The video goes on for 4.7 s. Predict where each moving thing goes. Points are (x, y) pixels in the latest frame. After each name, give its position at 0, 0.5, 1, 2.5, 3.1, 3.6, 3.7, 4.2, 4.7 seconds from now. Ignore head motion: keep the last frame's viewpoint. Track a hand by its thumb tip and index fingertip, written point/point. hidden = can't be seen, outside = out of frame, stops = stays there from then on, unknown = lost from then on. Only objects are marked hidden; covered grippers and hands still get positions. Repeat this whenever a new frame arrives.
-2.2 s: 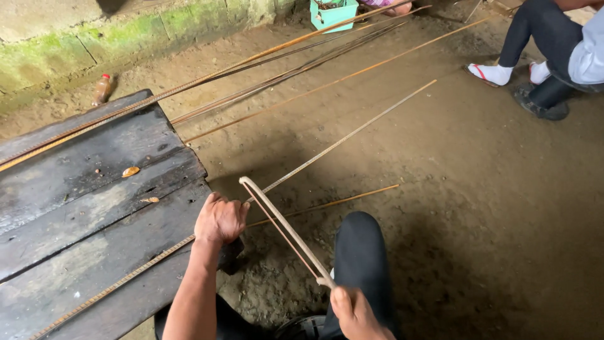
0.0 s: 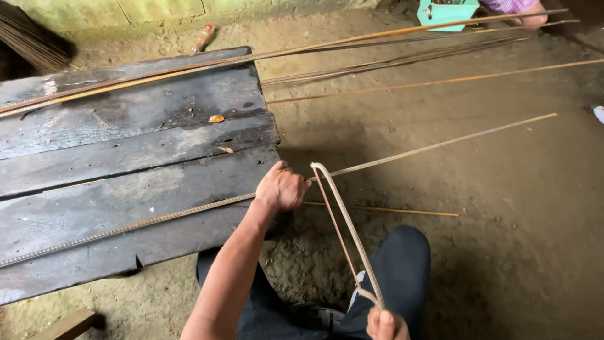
hacksaw with bent rebar frame: (350, 234) (327, 149) (336, 154) (322, 167) (340, 222) (312, 144) (319, 161) (326, 208) (347, 225)
right hand: (381, 307)/(378, 315) (350, 208)/(343, 214) (367, 223)/(365, 217) (340, 225)/(342, 248) (357, 289)/(366, 283) (331, 195)/(323, 214) (337, 222)/(331, 237) (346, 283)/(348, 295) (372, 291)/(365, 301)

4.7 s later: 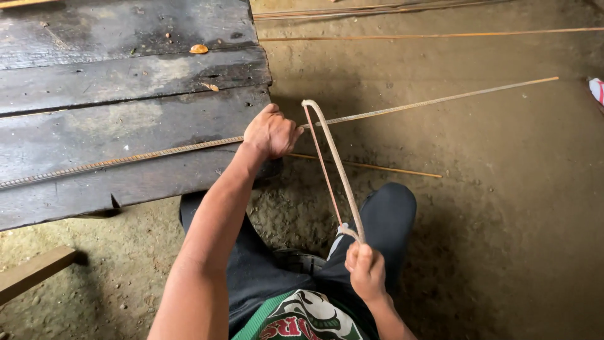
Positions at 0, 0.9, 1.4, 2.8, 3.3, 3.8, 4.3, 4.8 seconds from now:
hacksaw with bent rebar frame: (342, 176) (320, 110) (341, 176) (341, 139) (318, 77) (348, 157) (333, 146) (314, 89)
left hand: (303, 129)/(283, 139) (301, 131)/(287, 138) (304, 128)/(285, 138) (309, 130)/(291, 139) (313, 126)/(299, 133) (309, 134)/(296, 144) (304, 135)/(290, 142) (303, 134)/(287, 140)
right hand: (361, 240)/(352, 249) (333, 160)/(324, 173) (360, 243)/(360, 266) (355, 202)/(355, 205) (343, 125)/(336, 158) (357, 211)/(352, 214) (352, 215)/(342, 231) (330, 143)/(316, 163)

